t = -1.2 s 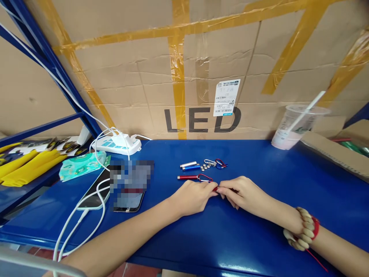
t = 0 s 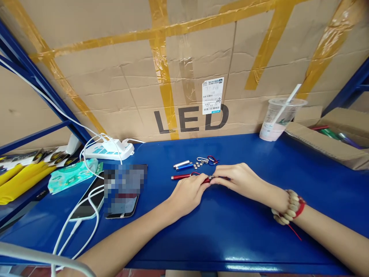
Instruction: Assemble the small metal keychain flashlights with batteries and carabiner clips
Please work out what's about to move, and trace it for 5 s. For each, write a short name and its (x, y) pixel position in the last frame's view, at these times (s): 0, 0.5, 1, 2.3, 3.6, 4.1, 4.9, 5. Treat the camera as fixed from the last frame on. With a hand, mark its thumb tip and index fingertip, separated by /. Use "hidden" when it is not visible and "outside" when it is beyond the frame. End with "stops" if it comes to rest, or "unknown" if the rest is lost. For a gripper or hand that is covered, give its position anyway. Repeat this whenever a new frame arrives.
left hand: (208, 183)/(207, 187) (208, 182)/(209, 182) (211, 186)/(211, 178) (211, 188)/(210, 190) (206, 179)/(210, 177) stops
right hand: (212, 181)/(211, 183) (213, 180)/(213, 184) (215, 180)/(214, 182) (208, 189)/(221, 199) (211, 178)/(210, 176) (210, 179)/(212, 177) stops

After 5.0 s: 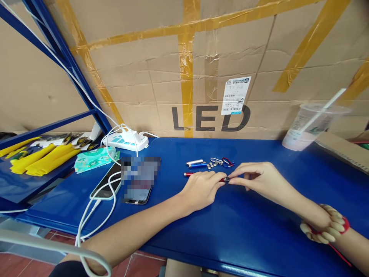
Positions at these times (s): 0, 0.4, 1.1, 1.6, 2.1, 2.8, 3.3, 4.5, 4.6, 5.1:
red metal keychain flashlight: (223, 179) (222, 180) (222, 183) (221, 181) (221, 178) (221, 186) (223, 182) (216, 173) (218, 175) (219, 177)
left hand: (222, 182)/(225, 179) (224, 182)/(228, 178) (222, 185)/(226, 186) (223, 184)/(227, 182) (224, 181)/(229, 178) (223, 187)/(223, 191) (224, 184)/(231, 180) (221, 173)/(225, 172) (222, 175)/(226, 176) (220, 179)/(225, 180)
right hand: (229, 179)/(229, 180) (229, 181)/(231, 182) (226, 182)/(229, 184) (225, 180)/(228, 184) (227, 177)/(230, 182) (225, 185)/(229, 197) (226, 182)/(229, 194) (237, 175)/(230, 173) (235, 176)/(229, 176) (232, 178)/(227, 177)

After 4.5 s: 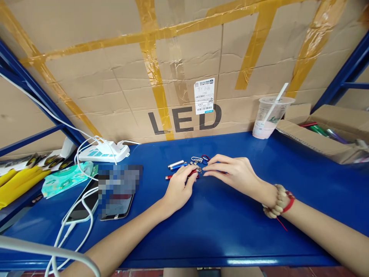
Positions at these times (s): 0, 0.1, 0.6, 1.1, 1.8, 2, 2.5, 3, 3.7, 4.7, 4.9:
red metal keychain flashlight: (193, 172) (195, 174) (196, 176) (198, 180) (198, 184) (197, 182) (197, 180) (197, 180) (197, 179) (198, 177) (198, 176)
left hand: (197, 172)/(202, 170) (198, 173)/(202, 173) (197, 177)/(203, 177) (200, 181)/(205, 182) (199, 185)/(198, 188) (199, 184)/(198, 187) (199, 182)/(202, 181) (200, 182)/(203, 180) (199, 180)/(202, 178) stops
right hand: (209, 171)/(204, 171) (207, 172)/(204, 173) (206, 175)/(203, 175) (203, 180)/(205, 179) (200, 181)/(204, 184) (200, 180)/(202, 183) (201, 179)/(202, 179) (203, 178)/(208, 178) (204, 179)/(206, 179) (210, 174)/(204, 174) (211, 173)/(206, 173)

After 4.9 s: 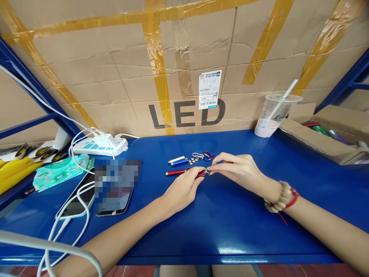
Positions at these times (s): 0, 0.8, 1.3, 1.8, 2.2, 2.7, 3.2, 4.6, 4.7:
left hand: (203, 176)/(207, 175) (200, 181)/(204, 183) (200, 176)/(207, 171) (200, 174)/(204, 170) (200, 176)/(205, 174) stops
right hand: (215, 170)/(209, 170) (206, 175)/(210, 177) (205, 172)/(207, 174) (210, 172)/(206, 169) (209, 175)/(206, 173) stops

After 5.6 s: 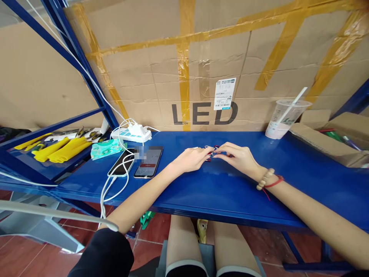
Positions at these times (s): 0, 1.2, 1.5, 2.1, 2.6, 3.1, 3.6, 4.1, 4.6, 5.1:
red metal keychain flashlight: (209, 155) (211, 159) (211, 156) (209, 156) (208, 160) (211, 160) (211, 162) (212, 161) (213, 160) (214, 164)
left hand: (209, 156)/(213, 151) (213, 161)/(211, 160) (213, 157)/(214, 157) (212, 158)/(211, 158) (211, 163)/(209, 162) (215, 163)/(212, 162) (216, 165)/(214, 164) (214, 163)/(212, 163) (214, 161)/(215, 163) (214, 164)/(214, 168)
right hand: (217, 155)/(215, 153) (219, 160)/(213, 159) (218, 158)/(214, 155) (219, 156)/(215, 155) (218, 157)/(216, 159) (218, 162)/(216, 161) (218, 165)/(217, 161) (219, 162)/(218, 161) (218, 162)/(219, 160) (218, 164)/(219, 169)

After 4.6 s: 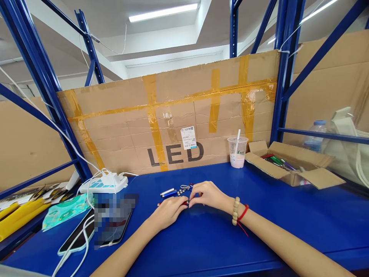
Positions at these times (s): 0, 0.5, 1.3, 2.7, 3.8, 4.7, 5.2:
left hand: (186, 205)/(188, 206) (186, 209)/(188, 213) (185, 209)/(187, 213) (187, 208)/(188, 206) stops
right hand: (188, 205)/(190, 203) (188, 209)/(191, 213) (186, 202)/(194, 215) (187, 204)/(192, 208) (189, 204)/(192, 207) (187, 205)/(191, 204) (186, 203)/(189, 202)

